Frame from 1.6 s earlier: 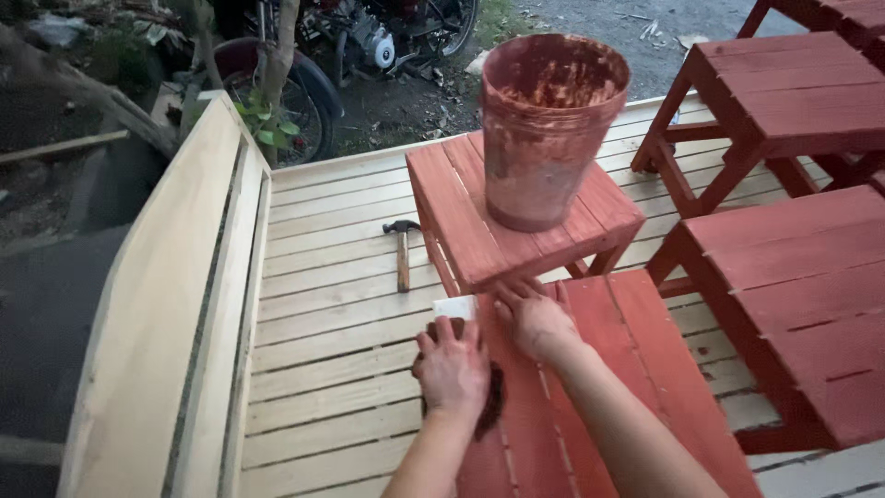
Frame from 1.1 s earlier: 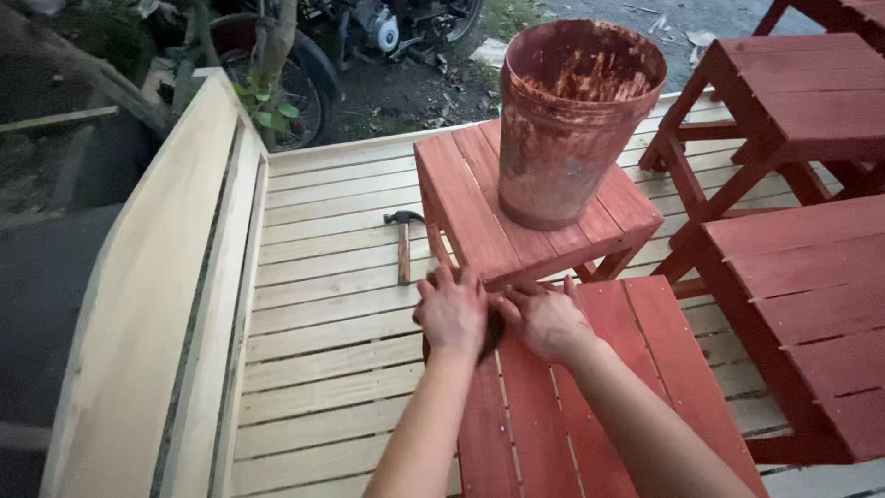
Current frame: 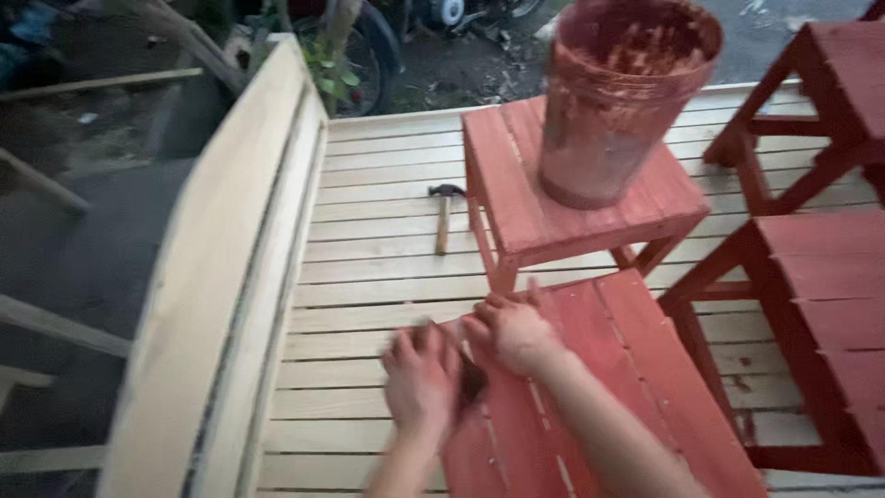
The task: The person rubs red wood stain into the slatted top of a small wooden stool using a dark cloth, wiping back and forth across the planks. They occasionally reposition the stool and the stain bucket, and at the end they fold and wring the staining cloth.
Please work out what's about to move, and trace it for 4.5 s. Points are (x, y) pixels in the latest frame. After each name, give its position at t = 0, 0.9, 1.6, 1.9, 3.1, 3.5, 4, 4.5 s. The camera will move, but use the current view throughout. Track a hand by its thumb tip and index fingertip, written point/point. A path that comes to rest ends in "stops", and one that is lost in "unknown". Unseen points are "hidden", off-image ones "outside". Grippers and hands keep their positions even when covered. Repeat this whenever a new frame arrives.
dark brown staining cloth: (456, 376) (466, 425) (428, 301) (474, 453) (429, 322) (422, 310) (415, 294) (417, 298)
red slatted wooden stool: (581, 401) (559, 375) stops
left hand: (451, 347)/(432, 331) (463, 401)/(446, 388) (436, 286)/(415, 282) (478, 428)/(458, 406) (460, 327)/(425, 311) (442, 310)/(417, 300) (443, 291)/(419, 277) (443, 294)/(419, 283)
right hand: (477, 323)/(485, 314) (467, 298)/(474, 268) (462, 305)/(473, 269) (464, 297)/(471, 269) (476, 312)/(454, 293) (463, 310)/(470, 274) (465, 302)/(464, 284) (461, 312)/(462, 295)

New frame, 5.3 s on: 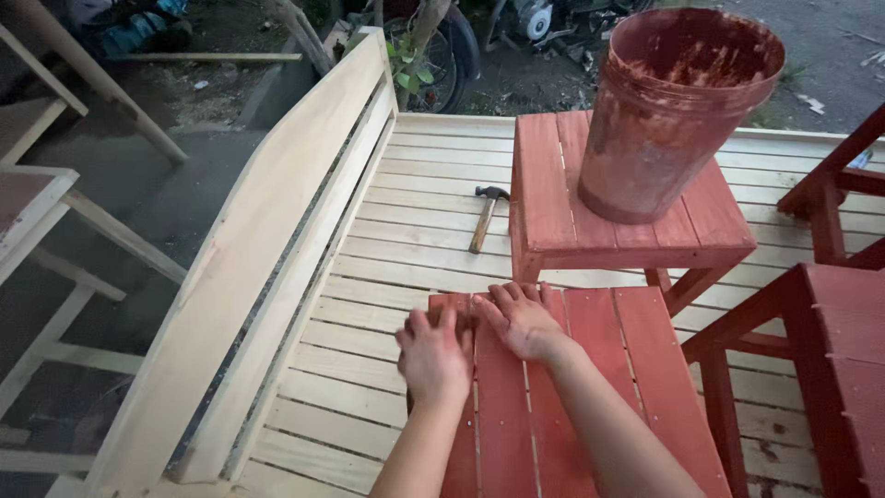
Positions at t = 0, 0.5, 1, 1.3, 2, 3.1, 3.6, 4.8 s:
dark brown staining cloth: (442, 332) (440, 301) (431, 301) (446, 341) (445, 418) (447, 353) (458, 465) (468, 330)
left hand: (471, 332)/(449, 305) (469, 303)/(447, 288) (470, 296)/(447, 284) (470, 345)/(447, 325) (468, 428)/(445, 401) (458, 355)/(427, 332) outside/(457, 476) (486, 376)/(445, 292)
right hand: (490, 320)/(474, 297) (481, 308)/(491, 291) (485, 307)/(469, 287) (492, 318)/(469, 294) (484, 306)/(479, 285) (486, 291)/(475, 270) (534, 357)/(524, 319) (490, 343)/(479, 311)

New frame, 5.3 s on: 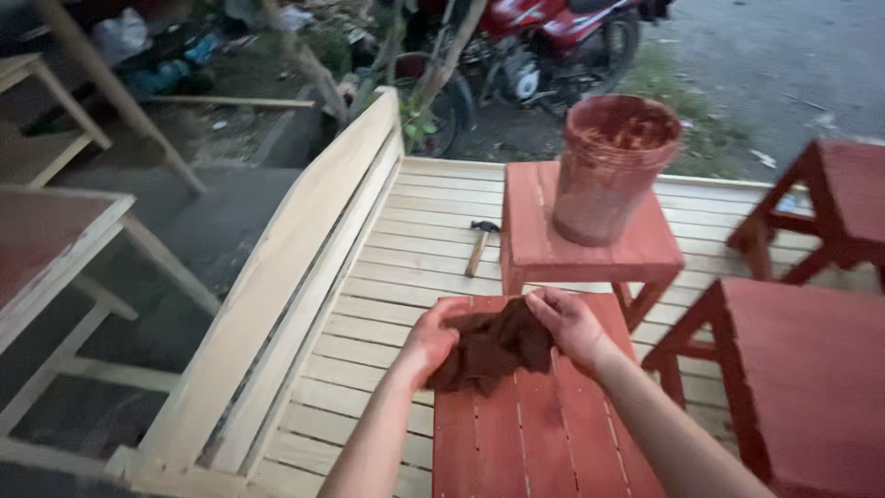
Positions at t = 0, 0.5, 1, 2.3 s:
dark brown staining cloth: (492, 346) (539, 360) (580, 330) (553, 301)
left hand: (466, 346)/(477, 303) (538, 337)/(547, 304) (550, 338)/(539, 315) (551, 199)/(554, 191)
right hand: (529, 297)/(523, 306) (573, 310)/(563, 298) (638, 276)/(627, 263) (613, 313)/(621, 294)

